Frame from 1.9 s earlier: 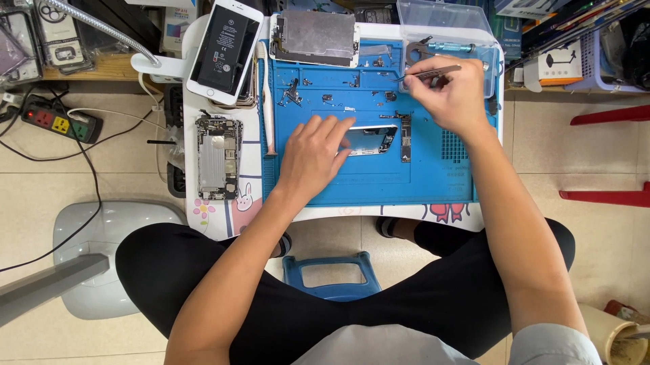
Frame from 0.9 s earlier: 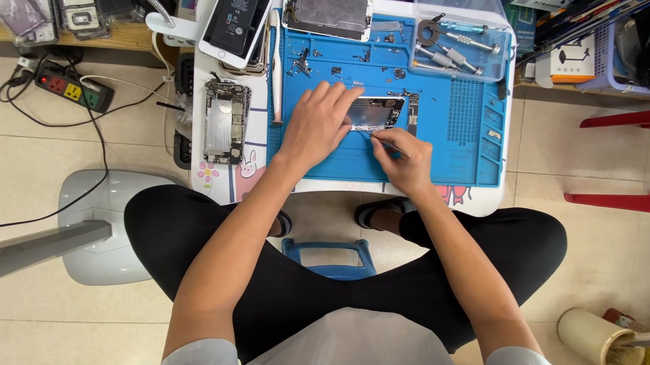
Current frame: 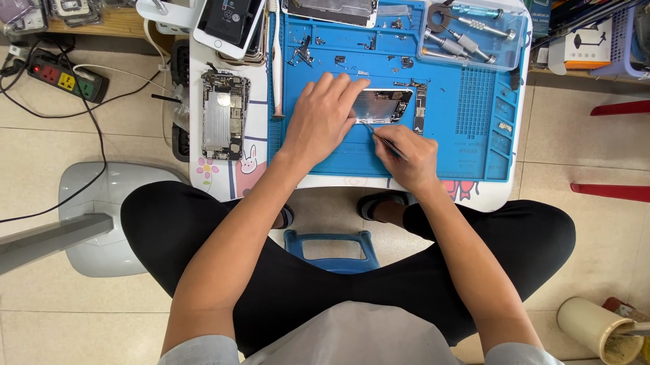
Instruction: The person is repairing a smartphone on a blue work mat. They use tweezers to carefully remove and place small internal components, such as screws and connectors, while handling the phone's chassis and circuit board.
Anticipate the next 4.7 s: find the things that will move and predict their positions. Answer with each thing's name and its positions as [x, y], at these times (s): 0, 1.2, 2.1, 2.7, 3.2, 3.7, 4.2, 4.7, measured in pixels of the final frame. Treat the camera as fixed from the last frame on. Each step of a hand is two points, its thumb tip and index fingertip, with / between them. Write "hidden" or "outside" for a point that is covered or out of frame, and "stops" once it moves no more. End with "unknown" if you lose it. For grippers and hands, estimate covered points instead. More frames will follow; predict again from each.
white phone screen assembly with metal backplate: [372, 105] [373, 108] [372, 110] [373, 110] [374, 111] [374, 120] stops
left hand: [352, 118]/[366, 84] [353, 116]/[366, 85] [349, 110]/[365, 88] [351, 116]/[366, 90] [347, 111]/[366, 94] [348, 115]/[362, 111] [350, 115]/[359, 115] [349, 115]/[360, 110]

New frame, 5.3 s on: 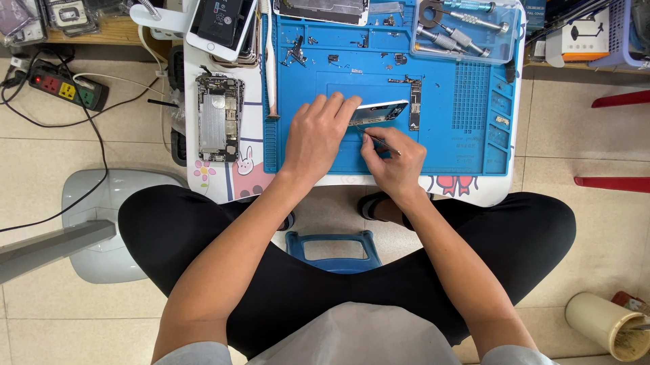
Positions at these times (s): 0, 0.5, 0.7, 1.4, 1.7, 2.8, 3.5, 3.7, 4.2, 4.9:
curved metal tweezers: [379, 142] [410, 134] [407, 137] [408, 134] [406, 131] [403, 129] [387, 138] stops
left hand: [340, 112]/[355, 103] [358, 130]/[360, 122] [359, 132]/[360, 125] [358, 128]/[358, 125] [358, 129]/[358, 126] [357, 134]/[358, 129] [343, 127]/[346, 122] stops
right hand: [364, 131]/[364, 132] [391, 127]/[389, 126] [386, 131]/[386, 129] [388, 130]/[388, 130] [387, 130]/[385, 129] [381, 131]/[380, 129] [371, 132]/[369, 129] stops

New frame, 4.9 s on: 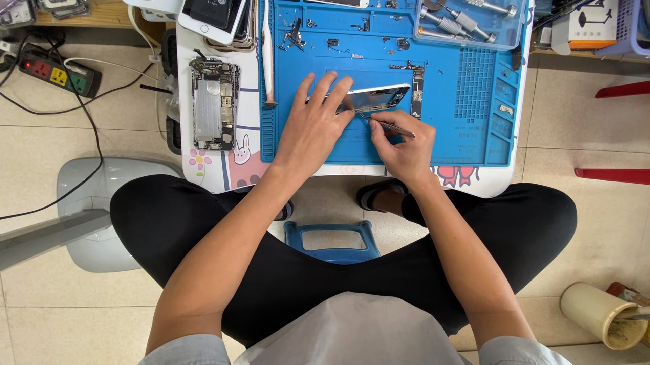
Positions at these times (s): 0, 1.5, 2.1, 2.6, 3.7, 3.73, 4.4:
curved metal tweezers: [389, 126] [388, 126] [389, 127] [425, 138] [391, 152] stops
silver precision screwdriver: [469, 24] [469, 24] [469, 24] [469, 24] [470, 22] [469, 21] [510, 16]
left hand: [343, 117]/[346, 114] [342, 117]/[345, 113] [341, 118]/[345, 113] [344, 110]/[349, 109] [353, 104]/[355, 103] [352, 104]/[355, 104] [350, 109]/[353, 110]
right hand: [373, 118]/[370, 117] [372, 118]/[370, 117] [372, 118]/[370, 117] [413, 135]/[411, 134] [490, 24]/[489, 24] [487, 24]/[490, 21] [519, 2]/[525, 3]

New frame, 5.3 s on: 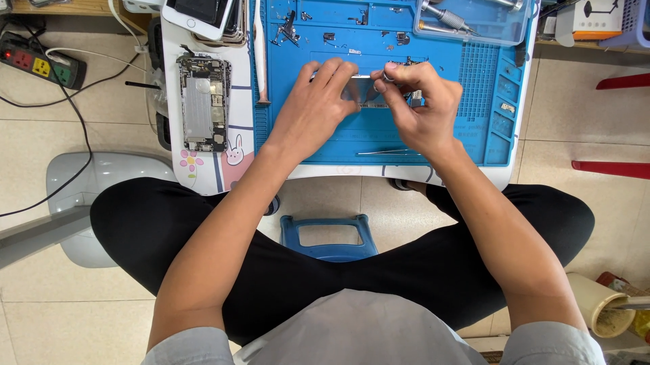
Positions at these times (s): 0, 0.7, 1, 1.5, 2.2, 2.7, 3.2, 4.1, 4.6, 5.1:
silver precision screwdriver: [384, 77] [379, 80] [378, 80] [378, 79] [377, 79] [377, 78] [377, 79] [371, 74] [370, 69] [368, 70]
right hand: [382, 79]/[388, 73] [376, 79]/[382, 74] [374, 80]/[381, 75] [375, 79]/[380, 75] [374, 80]/[381, 76] [374, 79]/[381, 75] [373, 80]/[381, 76] [360, 74]/[376, 72] [363, 72]/[374, 63] [369, 70]/[372, 65]

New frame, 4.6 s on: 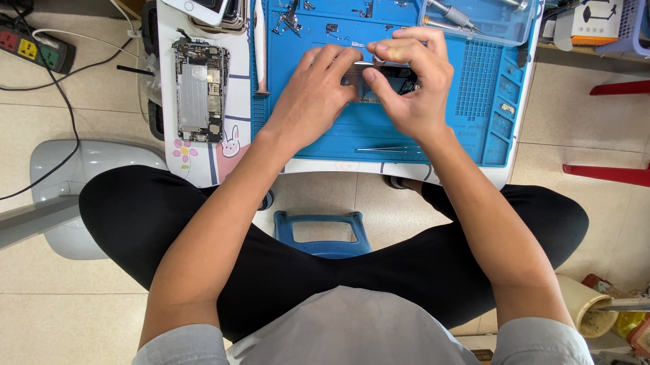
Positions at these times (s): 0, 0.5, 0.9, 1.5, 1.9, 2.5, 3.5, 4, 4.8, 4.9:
white phone screen assembly with metal backplate: [366, 82] [364, 82] [364, 83] [367, 84] [368, 85] [369, 86] [374, 85] [375, 93] [374, 103] [374, 103]
silver precision screwdriver: [377, 61] [375, 61] [375, 59] [380, 63] [385, 66] [435, 70] [394, 122] [382, 138] [373, 139] [372, 138]
left hand: [350, 91]/[349, 98] [350, 90]/[342, 101] [351, 88]/[343, 100] [348, 89]/[341, 101] [349, 88]/[344, 96] [350, 99]/[351, 96] [347, 94]/[349, 98] [339, 100]/[340, 107] [343, 119]/[339, 124] [344, 118]/[340, 125]
right hand: [367, 64]/[379, 55] [374, 63]/[377, 58] [367, 69]/[378, 58] [374, 66]/[384, 64] [370, 65]/[391, 70] [440, 45]/[459, 35] [392, 119]/[384, 107] [377, 134]/[374, 115] [373, 136]/[381, 120] [373, 135]/[380, 119]

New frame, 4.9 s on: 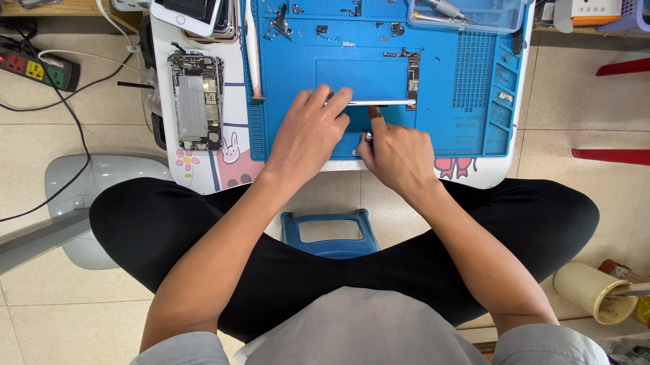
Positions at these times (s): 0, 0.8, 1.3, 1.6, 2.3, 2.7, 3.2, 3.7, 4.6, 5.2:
white phone screen assembly with metal backplate: [368, 102] [367, 94] [365, 87] [363, 83] [359, 76] stops
curved metal tweezers: [359, 153] [359, 153] [359, 153] [359, 153] [359, 153] [359, 153] [359, 153] [392, 169] [423, 153] [456, 7]
silver precision screwdriver: [369, 137] [361, 132] [361, 125] [363, 123] outside outside [473, 7] [473, 7] [473, 7] hidden
left hand: [339, 119]/[335, 126] [337, 114]/[340, 126] [329, 92]/[354, 59] [336, 102]/[351, 52] [336, 99]/[351, 47] [334, 97]/[351, 49] [330, 94]/[347, 51] [333, 97]/[346, 57] [328, 103]/[347, 54] [332, 97]/[347, 52]
right hand: [369, 134]/[376, 117] [365, 131]/[362, 104] [367, 126]/[365, 97] [373, 125]/[366, 111] outside [486, 7]/outside [449, 55]/[447, 56] [395, 156]/[400, 154] [419, 107]/[404, 99] [434, 12]/[435, 5]

